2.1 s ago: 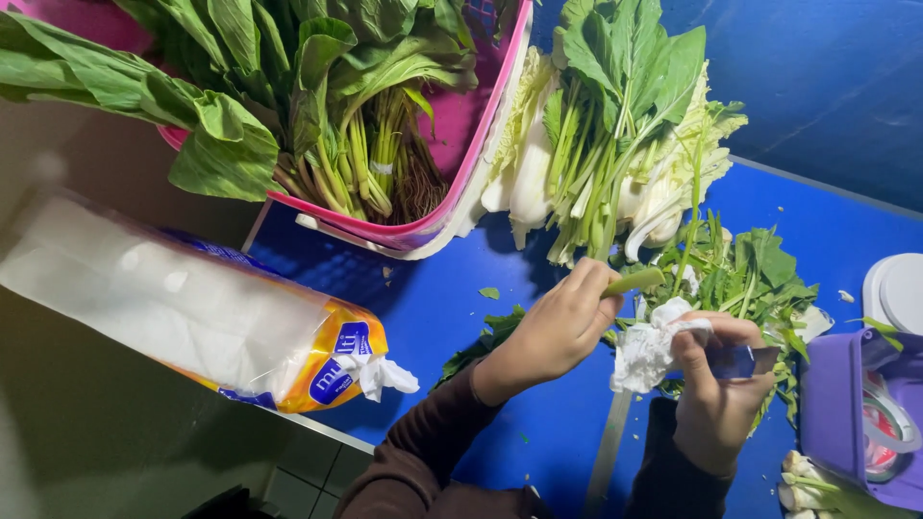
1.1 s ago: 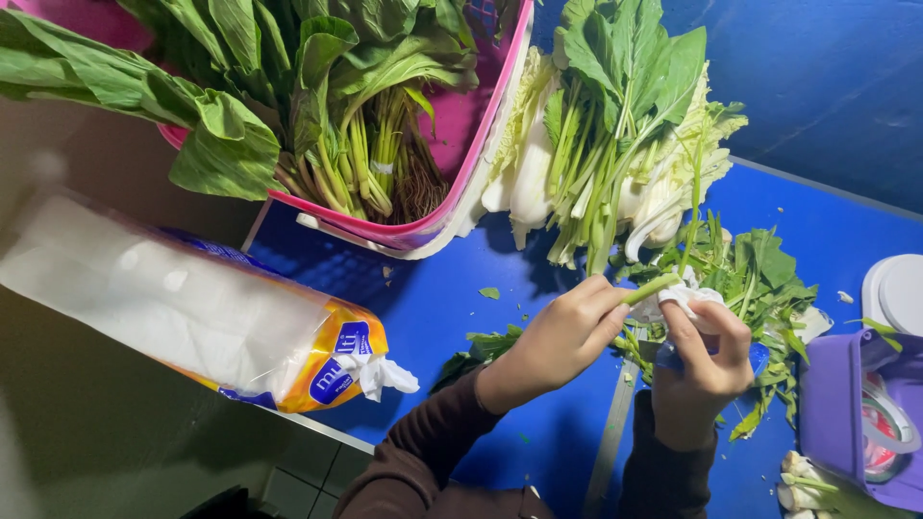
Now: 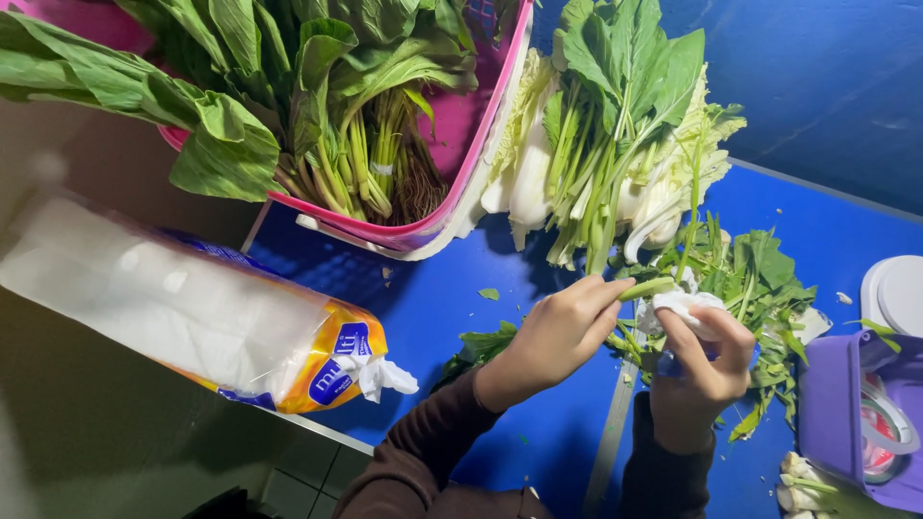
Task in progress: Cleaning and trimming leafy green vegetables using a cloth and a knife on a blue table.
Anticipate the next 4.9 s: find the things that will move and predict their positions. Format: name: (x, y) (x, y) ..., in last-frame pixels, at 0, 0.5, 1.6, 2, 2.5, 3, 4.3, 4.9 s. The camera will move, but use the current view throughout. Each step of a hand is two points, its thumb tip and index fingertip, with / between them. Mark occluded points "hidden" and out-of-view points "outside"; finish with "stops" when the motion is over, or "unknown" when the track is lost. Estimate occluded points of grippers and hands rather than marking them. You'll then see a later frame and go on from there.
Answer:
crumpled white tissue: (681, 307) (672, 305) (665, 316) (708, 325) (664, 364) (539, 423) stops
blue utility knife: (671, 360) (692, 355) (673, 367) (753, 360) (741, 361) (668, 386) (669, 420) (653, 427)
broad green leaf with stalk: (635, 290) (634, 290) (634, 291) (556, 264) (587, 276) (572, 299) (649, 346) (604, 348)
left hand: (617, 307)/(631, 281) (617, 308)/(633, 279) (614, 307)/(630, 285) (611, 331)/(639, 352) (631, 407)/(621, 422) (610, 453)/(604, 462) (547, 348)/(566, 331) (579, 357)/(583, 338)
right hand: (669, 311)/(660, 312) (665, 310)/(659, 303) (676, 328)/(657, 314) (747, 336)/(753, 307) (716, 330)/(716, 316) (647, 362)/(648, 333) (639, 393)/(645, 359) (631, 396)/(627, 370)

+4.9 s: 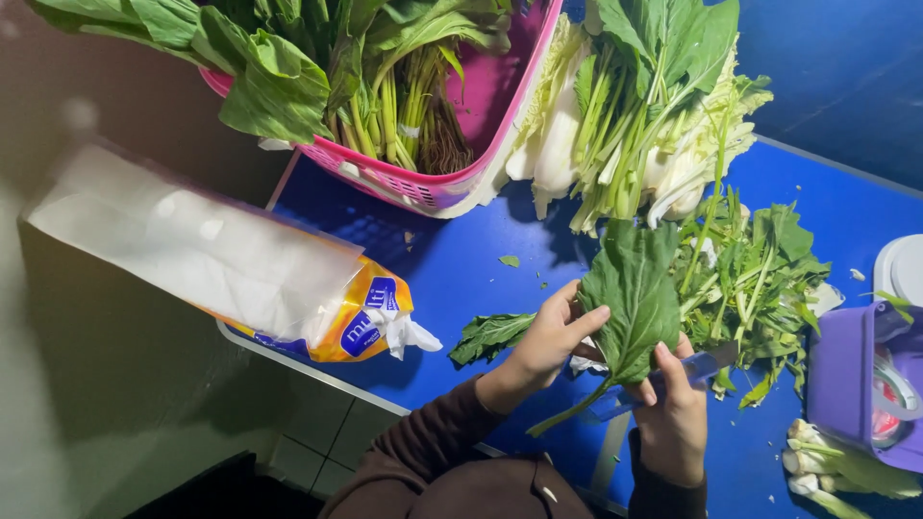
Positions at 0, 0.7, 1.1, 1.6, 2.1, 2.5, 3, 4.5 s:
blue utility knife: (678, 376) (656, 381) (645, 380) (664, 364) (714, 381) (727, 367) (701, 357) (563, 390)
broad green leaf with stalk: (632, 303) (613, 306) (613, 299) (614, 303) (612, 331) (617, 337) (611, 338) (568, 281)
left hand: (608, 310)/(611, 294) (588, 300)/(592, 275) (591, 303)/(596, 279) (577, 303)/(565, 303) (583, 324)/(570, 326) (591, 335)/(575, 333) (592, 341)/(584, 327) (553, 278)/(544, 262)
right hand: (657, 347)/(654, 325) (644, 347)/(646, 350) (643, 343)/(640, 343) (648, 356)/(692, 313) (775, 369)/(722, 319) (750, 332)/(684, 276) (700, 316)/(661, 288) (528, 376)/(535, 364)

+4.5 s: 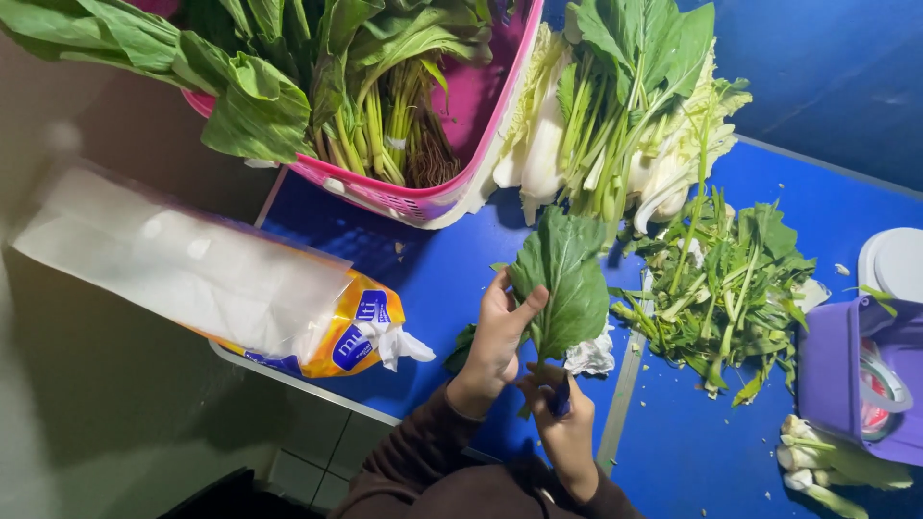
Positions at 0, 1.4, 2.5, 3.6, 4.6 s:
blue utility knife: (558, 398) (545, 332) (636, 351) (647, 357) (665, 370)
leafy green sprig: (461, 349) (524, 338) (640, 284) (618, 277) (613, 311)
left hand: (544, 286)/(536, 270) (509, 299)/(513, 300) (606, 353)/(601, 327) (585, 340)/(579, 333) (559, 342)/(567, 340)
right hand: (524, 384)/(529, 373) (564, 336)/(555, 329) (608, 335)/(614, 338) (644, 341)/(646, 304) (678, 338)/(674, 295)

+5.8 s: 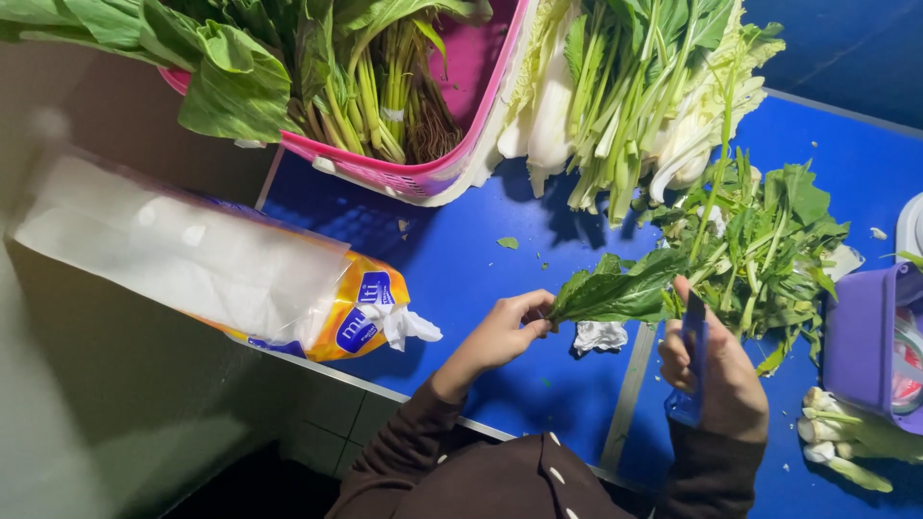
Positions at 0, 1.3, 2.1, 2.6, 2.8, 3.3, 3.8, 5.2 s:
blue utility knife: (691, 353) (675, 330) (678, 333) (662, 350) (662, 350) (660, 341) (662, 342) (609, 376)
leafy green sprig: (613, 291) (604, 298) (591, 275) (605, 286) (601, 282) (589, 286) (576, 277) (513, 287)
left hand: (547, 323)/(559, 322) (541, 331)/(554, 327) (544, 317)/(552, 308) (561, 330)/(562, 313) (562, 322)/(557, 309) (570, 321)/(575, 290) (559, 304)/(558, 276) (577, 306)/(561, 296)
right hand: (719, 332)/(675, 277) (678, 293)/(664, 257) (687, 306)/(677, 257) (685, 310)/(655, 280) (688, 312)/(658, 276) (689, 292)/(667, 326) (705, 298)/(657, 270) (615, 354)/(640, 302)

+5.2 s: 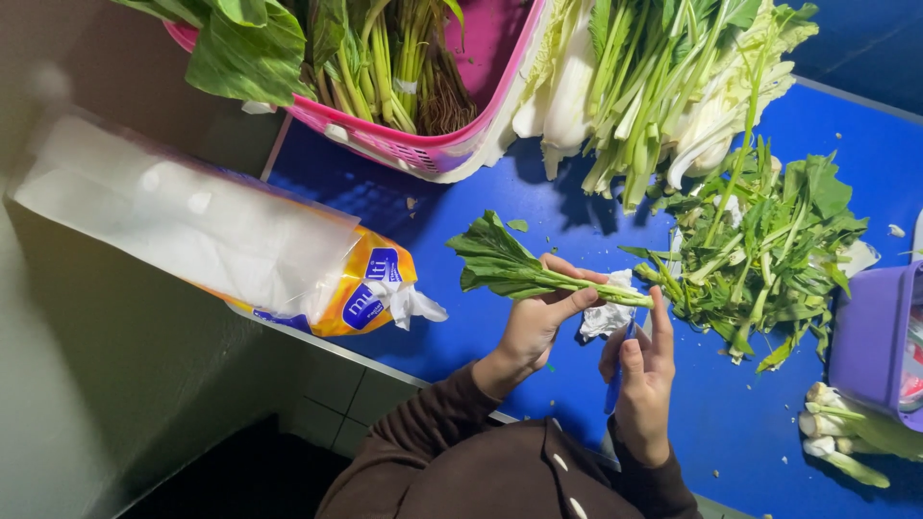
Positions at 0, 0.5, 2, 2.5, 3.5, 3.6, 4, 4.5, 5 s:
blue utility knife: (622, 363) (624, 362) (639, 382) (637, 355) (651, 337) (653, 337) (727, 322) (665, 325) (652, 341)
leafy green sprig: (526, 270) (526, 273) (532, 364) (526, 272) (546, 274) (541, 270) (501, 272) (537, 269) (548, 267)
left hand: (592, 291)/(576, 280) (594, 298)/(581, 286) (599, 342)/(607, 337) (601, 305)/(593, 296) (602, 302)/(596, 297) (607, 301)/(601, 296) (577, 293)/(567, 281) (606, 305)/(603, 302) (604, 319)/(606, 295)
right hand: (631, 340)/(657, 289) (634, 342)/(656, 293) (659, 322)/(626, 309) (650, 346)/(656, 323) (642, 344)/(657, 310) (645, 341)/(660, 309) (775, 283)/(760, 267) (626, 322)/(622, 312) (630, 310)/(631, 325)

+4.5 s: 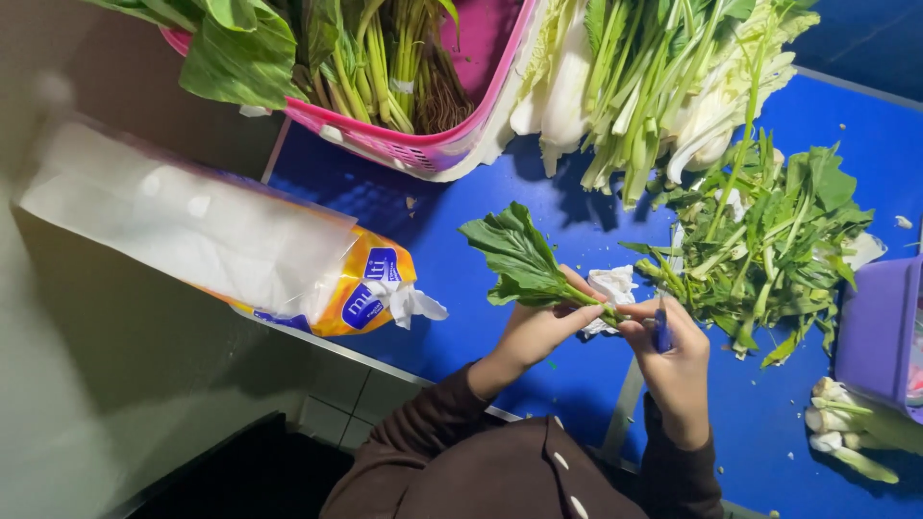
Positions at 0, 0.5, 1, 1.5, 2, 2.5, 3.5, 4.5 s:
blue utility knife: (662, 324) (650, 340) (658, 336) (812, 317) (661, 305) (621, 320) (714, 311) (647, 329)
leafy green sprig: (534, 270) (544, 266) (514, 266) (502, 255) (504, 266) (533, 322) (512, 323) (561, 260)
left hand: (603, 305)/(599, 302) (601, 318)/(603, 294) (581, 283)/(577, 271) (565, 276)/(567, 264) (572, 276)/(579, 264) (575, 297)/(593, 303) (551, 293)/(577, 286) (598, 306)/(603, 280)
right hand: (623, 321)/(619, 311) (627, 309)/(629, 324) (680, 296)/(673, 303) (792, 274)/(799, 287) (654, 328)/(672, 272) (634, 354)/(625, 319) (715, 325)/(719, 308) (621, 319)/(612, 300)

